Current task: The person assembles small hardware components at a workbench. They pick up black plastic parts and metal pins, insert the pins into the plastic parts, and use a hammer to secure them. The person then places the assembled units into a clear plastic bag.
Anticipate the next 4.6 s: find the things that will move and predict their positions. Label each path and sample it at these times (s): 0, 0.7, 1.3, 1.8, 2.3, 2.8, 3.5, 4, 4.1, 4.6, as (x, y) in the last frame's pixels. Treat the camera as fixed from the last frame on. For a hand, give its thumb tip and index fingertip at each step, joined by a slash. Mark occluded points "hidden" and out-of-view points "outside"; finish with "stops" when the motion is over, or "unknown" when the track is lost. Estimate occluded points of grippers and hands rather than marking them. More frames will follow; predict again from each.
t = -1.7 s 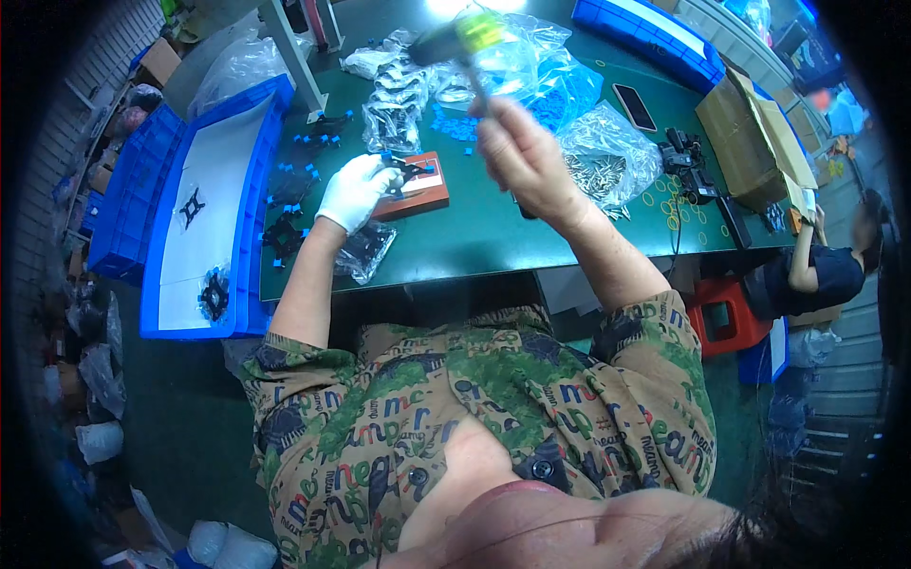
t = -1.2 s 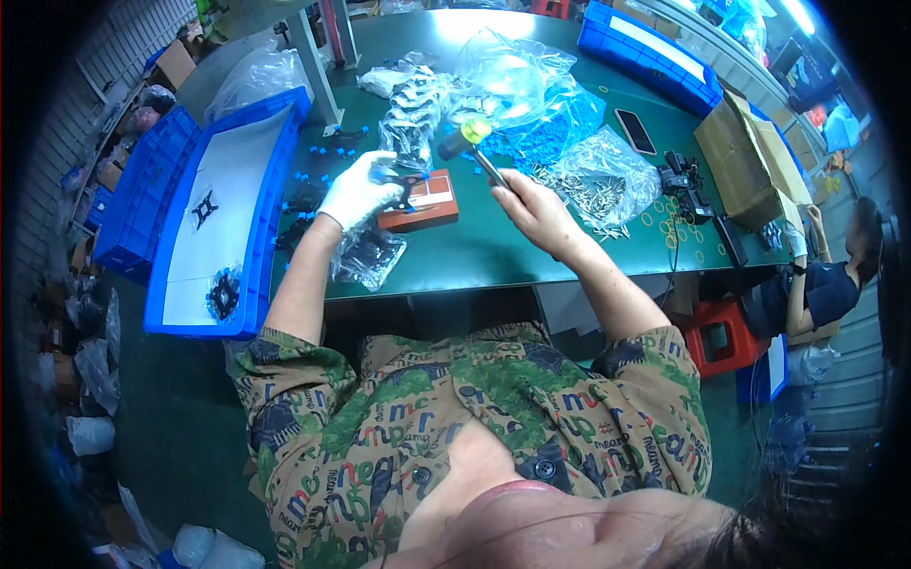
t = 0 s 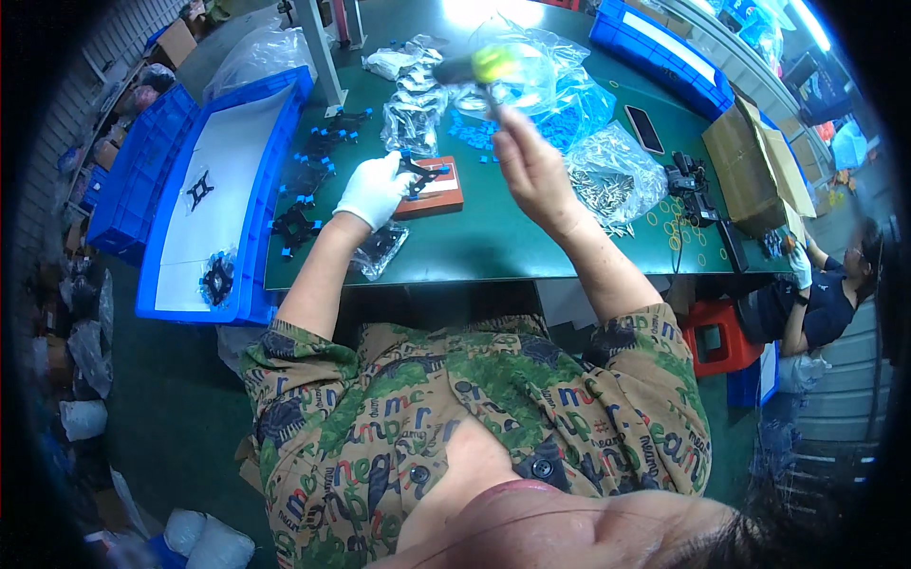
mallet with green and black head: (492, 102) (482, 135) (592, 222) stops
black X-shaped bracket with blue tips: (419, 175) (421, 172) (321, 288) (328, 331) (348, 340) (357, 334) (361, 331) (358, 336) (361, 333) (370, 303)
small clear plastic bag: hidden hidden hidden hidden hidden hidden hidden hidden (547, 83) (430, 158)
left hand: (410, 176)/(398, 162) (409, 173)/(399, 157) (307, 288)/(306, 272) (316, 337)/(312, 321) (330, 343)/(321, 323) (337, 336)/(328, 318) (345, 331)/(336, 311) (342, 336)/(334, 316) (343, 333)/(337, 315) (352, 296)/(357, 277)
right hand: (482, 153)/(481, 127) (493, 160)/(491, 141) (519, 207)/(520, 184) (406, 225)/(388, 217) (565, 78)/(564, 77) (559, 82)/(557, 78) (558, 97)/(565, 94) (545, 73)/(551, 70) (543, 75)/(549, 69) (441, 121)/(422, 138)

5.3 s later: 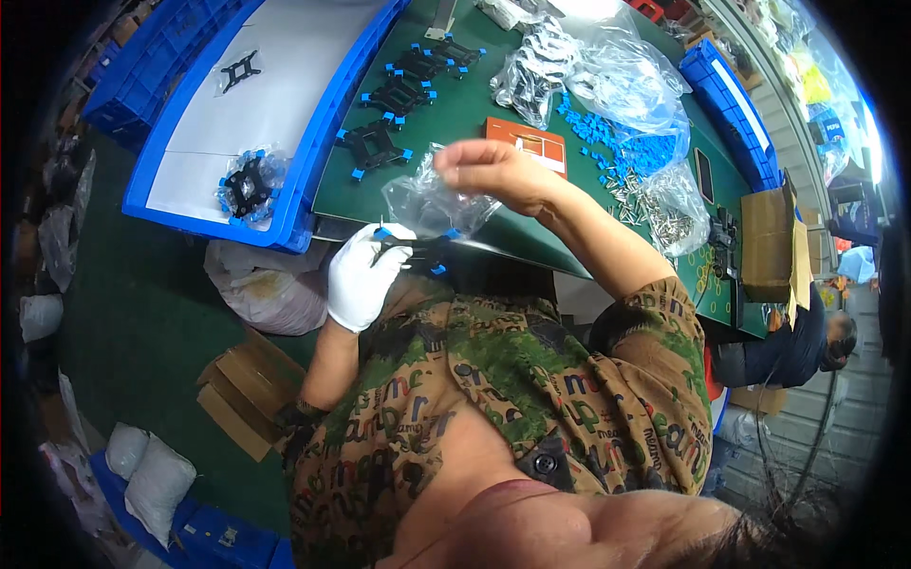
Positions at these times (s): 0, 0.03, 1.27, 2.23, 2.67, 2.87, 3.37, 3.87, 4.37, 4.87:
black X-shaped bracket with blue tips: (420, 249) (420, 249) (431, 260) (377, 127) (371, 137) (366, 147) (359, 165) (371, 158) (378, 151) (375, 177)
small clear plastic bag: (434, 199) (436, 197) (431, 225) (392, 131) (396, 146) (395, 152) (387, 169) (388, 164) (409, 161) (409, 161)
left hand: (400, 253)/(405, 240) (400, 253)/(404, 241) (411, 267)/(409, 239) (360, 121)/(352, 109) (359, 123)/(345, 116) (355, 133)/(345, 128) (340, 148)/(338, 137) (363, 145)/(350, 131) (369, 143)/(352, 130) (354, 163)/(340, 158)
right hand: (448, 179)/(435, 171) (452, 170)/(439, 160) (417, 204)/(415, 192) (405, 98)/(403, 89) (424, 133)/(419, 127) (424, 139)/(420, 134) (393, 150)/(394, 146) (394, 146)/(391, 143) (444, 124)/(443, 116) (627, 107)/(627, 106)

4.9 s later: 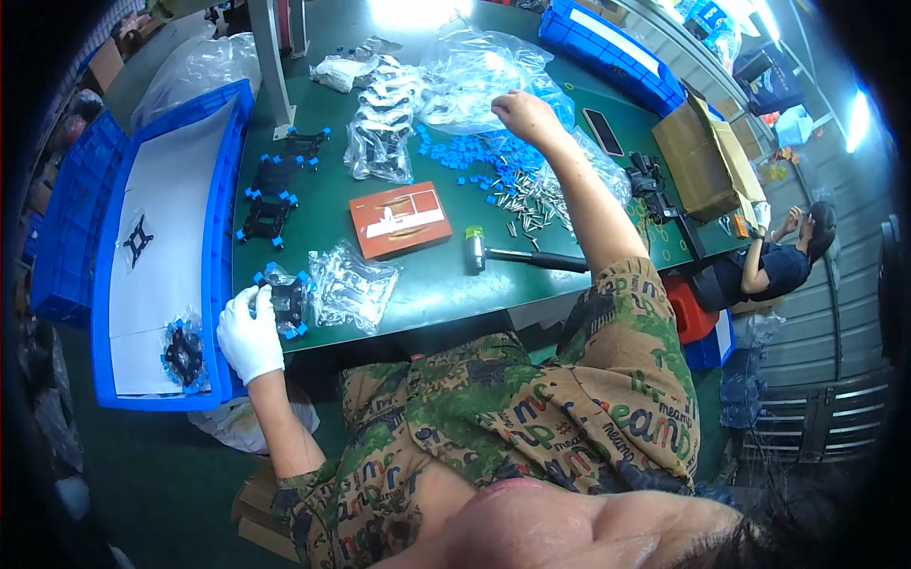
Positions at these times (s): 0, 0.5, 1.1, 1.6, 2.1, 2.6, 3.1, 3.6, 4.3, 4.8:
black X-shaped bracket with blue tips: (283, 300) (264, 318) (262, 317) (262, 317) (262, 317) (262, 317) (262, 317) (262, 317) hidden hidden
black X-shaped bracket with blue tips: (266, 218) (266, 218) (266, 218) (266, 218) (266, 218) (266, 218) (265, 209) (224, 280) (260, 303) (268, 295)
small clear plastic bag: hidden (485, 93) (284, 206) (253, 327) (250, 331) (251, 325) (264, 327) (264, 327) hidden hidden
left hand: (264, 292)/(252, 291) (249, 337)/(239, 330) (236, 344)/(228, 336) (281, 343)/(268, 325) (274, 348)/(265, 335) (278, 332)/(266, 324) (252, 216)/(239, 195) (222, 300)/(173, 289) (258, 318)/(213, 308) (264, 307)/(233, 290)
right hand: (491, 111)/(493, 109) (494, 91)/(499, 89) (332, 214)/(326, 204) (316, 333)/(288, 318) (311, 302)/(284, 305) (304, 333)/(284, 314) (303, 332)/(279, 313) (305, 331)/(281, 309) (302, 304)/(292, 290) (300, 289)/(297, 276)

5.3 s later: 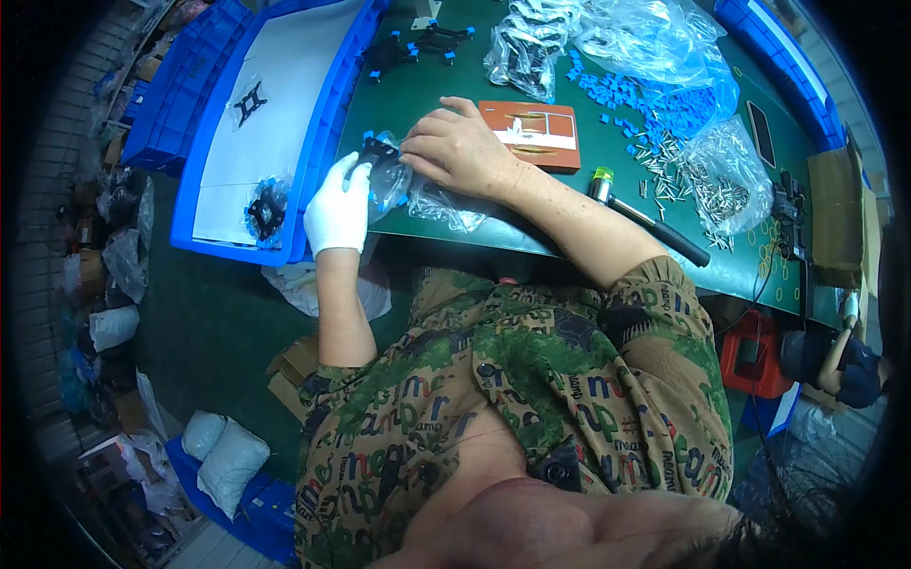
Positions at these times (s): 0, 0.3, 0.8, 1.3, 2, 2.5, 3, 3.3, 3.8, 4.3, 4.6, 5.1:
black X-shaped bracket with blue tips: (380, 168) (384, 167) (380, 166) (381, 167) (381, 170) (383, 149) (383, 159) (390, 153) (398, 127) (386, 135) stops
black X-shaped bracket with blue tips: (387, 55) (387, 55) (387, 55) (387, 55) (387, 55) (387, 55) (387, 55) (387, 55) (387, 55) (388, 52) (387, 54) (346, 37)
left hand: (365, 171)/(351, 160) (378, 177)/(366, 174) (380, 181)/(361, 182) (379, 188)/(363, 179) (377, 192)/(379, 177) (380, 166)/(378, 153) (385, 204)/(371, 163) (378, 186)/(384, 153) (391, 153)/(387, 131) (370, 53)/(374, 30) (371, 51)/(375, 30) (337, 33)/(330, 12)
right hand: (410, 163)/(409, 151) (409, 159)/(410, 148) (423, 173)/(412, 163) (434, 179)/(417, 171) (431, 169)/(419, 160) (433, 137)/(415, 127) (525, 152)/(514, 139) (540, 162)/(531, 152) (566, 148)/(555, 136) (657, 104)/(652, 94) (634, 53)/(634, 46) (634, 24)/(633, 21)

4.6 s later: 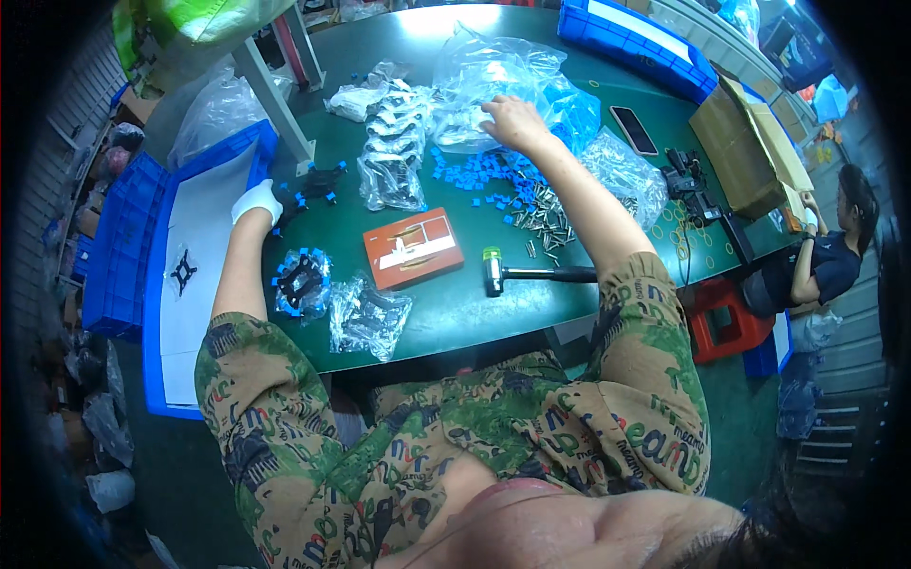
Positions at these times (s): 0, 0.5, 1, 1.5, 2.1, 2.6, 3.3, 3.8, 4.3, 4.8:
black X-shaped bracket with blue tips: (285, 203) (246, 198) (250, 237) (300, 260) (297, 260) (304, 266) stops
small clear plastic bag: hidden (480, 91) (297, 260) (326, 243) (315, 251) (319, 266) (319, 266) hidden hidden hidden
left hand: (271, 204)/(270, 181) (239, 196)/(229, 175) (247, 240)/(241, 214) (291, 266)/(295, 234) (282, 272)/(287, 238) (304, 262)/(305, 243) (296, 261)/(293, 249) (299, 257)/(294, 247) (303, 263)/(295, 247) (307, 264)/(301, 255)
right hand: (485, 125)/(485, 117) (474, 101)/(474, 97) (308, 283)/(299, 273) (357, 269)/(351, 261) (350, 257)/(327, 256) (346, 270)/(324, 272) (358, 263)/(342, 262) (357, 258)/(343, 255) (360, 258)/(341, 255) (368, 250)/(342, 249)

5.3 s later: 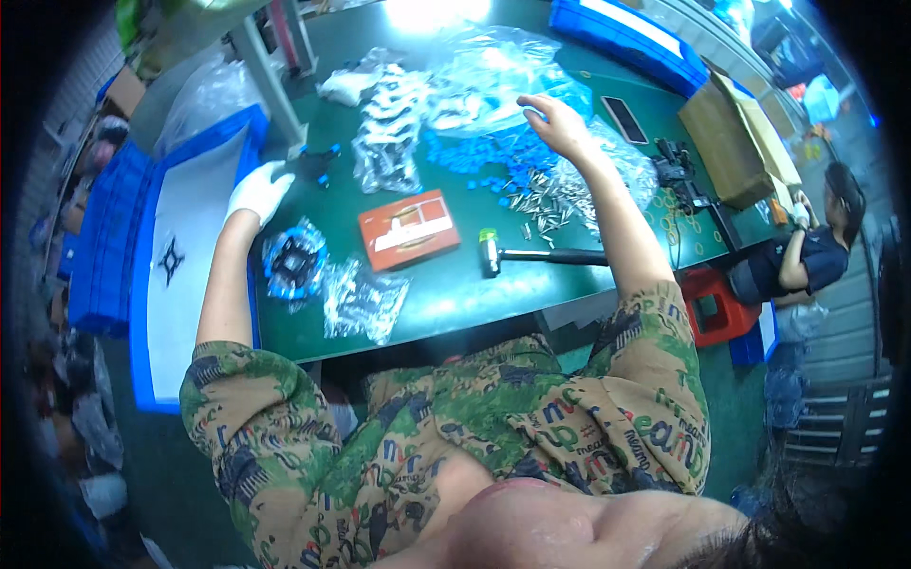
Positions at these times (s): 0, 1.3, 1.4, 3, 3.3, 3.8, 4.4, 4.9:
black X-shaped bracket with blue tips: (312, 165) (250, 156) (242, 157) (255, 270) (278, 257) (289, 257) stops
small clear plastic bag: hidden (481, 91) (484, 92) (291, 271) (295, 269) stops
left hand: (288, 178)/(278, 165) (234, 163)/(233, 153) (228, 170)/(228, 158) (237, 289)/(229, 265) (259, 261)/(251, 247) (271, 257)/(254, 240) (284, 249)/(270, 233) (278, 256)/(265, 246)
right hand: (525, 113)/(518, 102) (488, 91)/(488, 93) (490, 91)/(490, 93) (319, 287)/(308, 277) (339, 289)/(320, 272) (344, 287)/(321, 273) (362, 280)/(346, 269) (360, 284)/(347, 273)

